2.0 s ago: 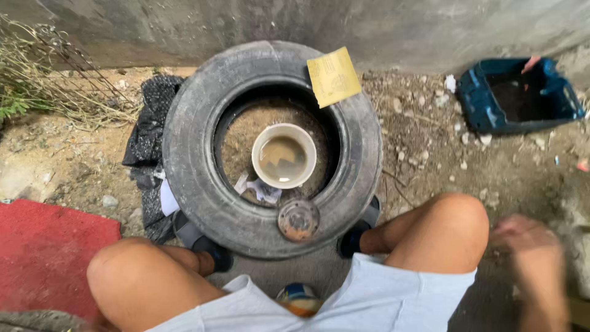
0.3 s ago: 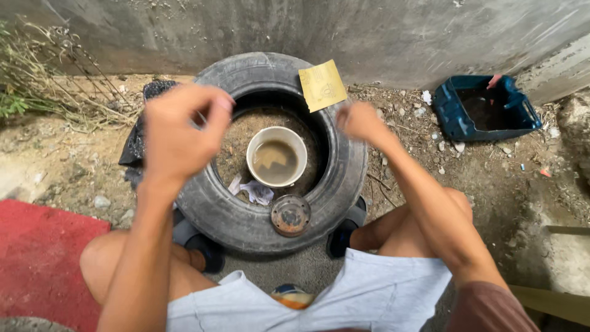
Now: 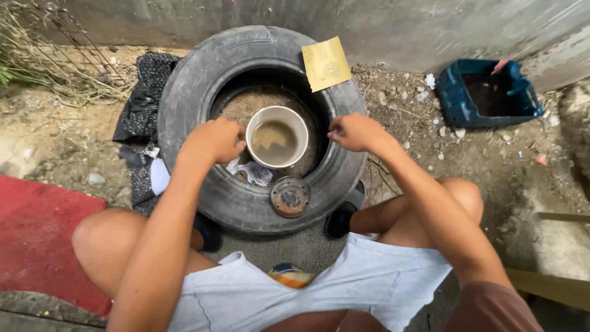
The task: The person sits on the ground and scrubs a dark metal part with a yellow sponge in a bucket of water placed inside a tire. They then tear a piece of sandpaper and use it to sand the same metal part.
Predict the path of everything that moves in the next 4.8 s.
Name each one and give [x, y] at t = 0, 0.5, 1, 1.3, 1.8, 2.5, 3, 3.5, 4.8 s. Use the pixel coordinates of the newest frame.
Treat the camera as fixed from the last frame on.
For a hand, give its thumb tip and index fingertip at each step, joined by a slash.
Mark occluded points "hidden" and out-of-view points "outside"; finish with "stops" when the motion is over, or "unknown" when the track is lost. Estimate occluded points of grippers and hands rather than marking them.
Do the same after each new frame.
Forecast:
round rusty metal drum part: [289, 196] [289, 196] [289, 196] [289, 196] [289, 196] [289, 196] [294, 195] [281, 144] [270, 144]
small dark sandpaper piece with yellow backing: [271, 137] [271, 137] [276, 137] [279, 137] [284, 137] [310, 116] [327, 111] [331, 124] [268, 123]
left hand: [244, 146]/[244, 138] [258, 149]/[258, 147] [284, 156]/[285, 147] [280, 150]/[282, 140] [284, 142]/[284, 135] [303, 122]/[306, 118] [308, 210]/[296, 172] [286, 138]/[284, 124] [268, 122]/[275, 130]
right hand: [329, 136]/[331, 131] [350, 126]/[349, 121] [367, 118]/[365, 114] [380, 114]/[380, 110] [373, 106]/[370, 104] [315, 122]/[320, 111] [324, 110]/[328, 112] [328, 128]/[325, 125] [268, 132]/[271, 117]

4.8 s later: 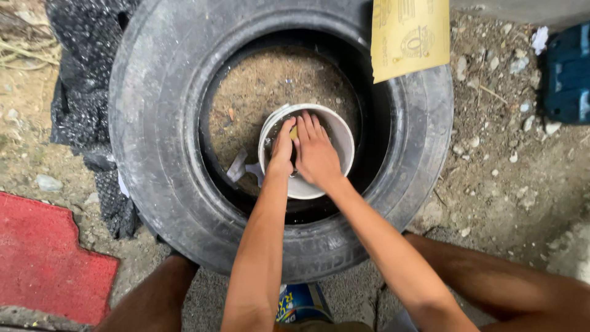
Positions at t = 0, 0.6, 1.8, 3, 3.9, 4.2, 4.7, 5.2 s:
small dark sandpaper piece with yellow backing: [295, 134] [315, 135] [310, 139] [298, 148] [306, 154] [310, 134] [321, 134] [333, 133]
left hand: [291, 112]/[298, 115] [277, 113]/[285, 112] [280, 117]/[281, 119] [277, 120]/[282, 123] [280, 115]/[283, 116] [286, 118]/[290, 120] [285, 120]/[286, 124] [299, 118]/[290, 112]
right hand: [293, 140]/[299, 113] [305, 129]/[305, 116] [312, 152]/[309, 136] [297, 158]/[288, 141] [299, 154]/[302, 146] [314, 138]/[309, 117] [314, 148]/[312, 148] [309, 165]/[298, 160]

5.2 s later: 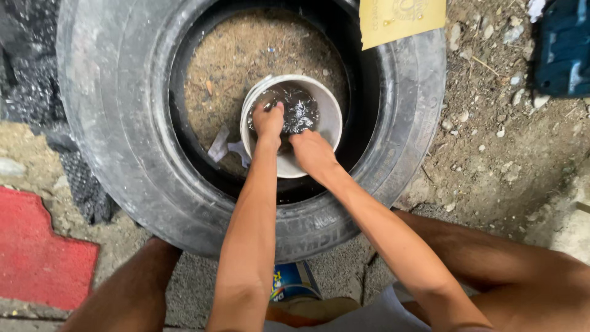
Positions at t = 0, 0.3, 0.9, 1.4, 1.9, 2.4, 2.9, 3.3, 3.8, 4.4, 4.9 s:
round rusty metal drum part: [284, 120] [297, 118] [285, 132] [282, 120] [284, 127] [287, 126] [282, 130] [281, 130] [282, 125] [286, 119] [288, 113]
small dark sandpaper piece with yellow backing: [319, 108] [327, 107] [294, 128] [289, 119] [298, 112] [293, 118] [288, 124] [286, 138] [298, 130] [302, 112] [307, 103]
left hand: [283, 92]/[273, 85] [295, 120]/[298, 98] [277, 102]/[265, 92] [278, 91]/[279, 94] [277, 87]/[270, 95] [286, 90]/[279, 100] [276, 91]/[281, 97] [269, 90]/[279, 93] [275, 87]/[292, 96] [280, 85]/[275, 74] [296, 88]/[276, 69]
right hand: [294, 142]/[283, 137] [330, 108]/[332, 102] [298, 121]/[299, 115] [274, 121]/[256, 111] [291, 127]/[289, 125] [285, 149]/[288, 147] [269, 119]/[270, 119] [268, 128]/[264, 117] [274, 129]/[271, 117] [282, 97]/[273, 102] [292, 93]/[290, 93]

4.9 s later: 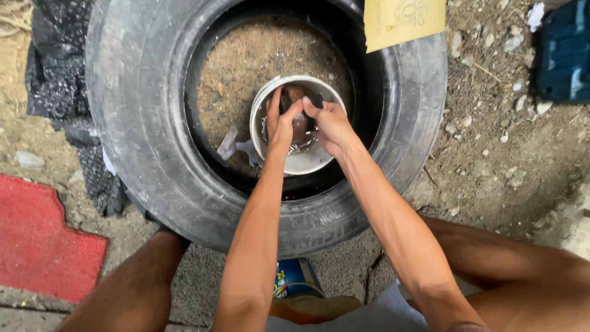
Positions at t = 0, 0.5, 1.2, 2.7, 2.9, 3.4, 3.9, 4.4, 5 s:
small dark sandpaper piece with yellow backing: [313, 101] [314, 116] [308, 96] [304, 130] [311, 131] [331, 97] [303, 111] [304, 99] [297, 117]
left hand: [303, 88]/[284, 70] [302, 88]/[292, 81] [291, 83]/[288, 74] [286, 85]/[298, 81] [281, 92]/[298, 91] [273, 99]/[307, 97] [299, 87]/[290, 88] [296, 81]/[281, 79] [289, 81]/[289, 84]
right hand: [299, 92]/[297, 92] [292, 104]/[288, 101] [297, 78]/[284, 91] [298, 126]/[291, 119] [321, 132]/[307, 116] [335, 82]/[320, 91] [305, 97]/[301, 98] [293, 83]/[281, 92] [287, 100]/[290, 122]

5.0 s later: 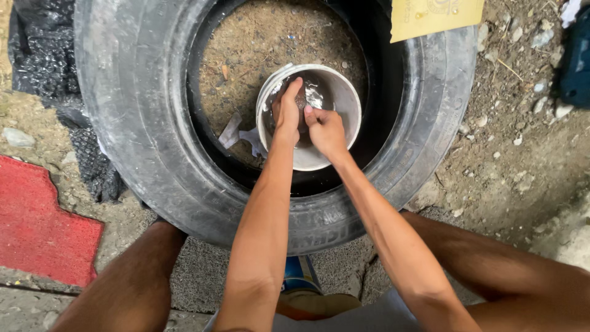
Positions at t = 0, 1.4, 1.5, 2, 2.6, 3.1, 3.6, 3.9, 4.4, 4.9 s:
small dark sandpaper piece with yellow backing: [308, 110] [312, 120] [313, 120] [313, 122] [313, 125] [307, 114] [311, 97] [316, 101] hidden hidden
left hand: [301, 69]/[300, 71] [296, 66]/[311, 76] [304, 65]/[318, 75] [294, 66]/[312, 75] [293, 80]/[306, 93] [287, 69]/[304, 74] [290, 70]/[309, 80] [272, 71]/[284, 80] [291, 84]/[284, 91] [293, 85]/[283, 100]
right hand: [298, 90]/[299, 114] [290, 106]/[302, 114] [294, 88]/[300, 103] [294, 82]/[294, 97] [293, 128]/[304, 128] [304, 114]/[290, 104] [290, 90]/[306, 101] [305, 98]/[307, 94] [285, 137]/[289, 129] [294, 142]/[296, 132]

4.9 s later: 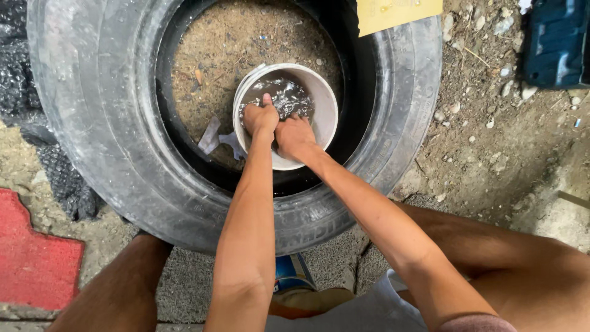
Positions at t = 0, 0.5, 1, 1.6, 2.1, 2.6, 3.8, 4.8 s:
round rusty metal drum part: [277, 115] [276, 119] [290, 121] [270, 171] [266, 180] [268, 187] [275, 184] [270, 179]
small dark sandpaper piece with yellow backing: hidden hidden [300, 121] [310, 140] [252, 180] [274, 182] [285, 183] [268, 171]
left hand: [268, 85]/[260, 101] [266, 80]/[266, 91] [286, 77]/[300, 81] [231, 148]/[269, 125] [230, 161]/[269, 142] [233, 161]/[276, 140] [242, 158]/[283, 140] [240, 157]/[276, 132]
right hand: [274, 142]/[275, 131] [282, 128]/[276, 119] [290, 115]/[288, 120] [304, 144]/[306, 135] [257, 190]/[248, 177] [283, 193]/[263, 176] [305, 191]/[289, 179] [273, 173]/[270, 165]

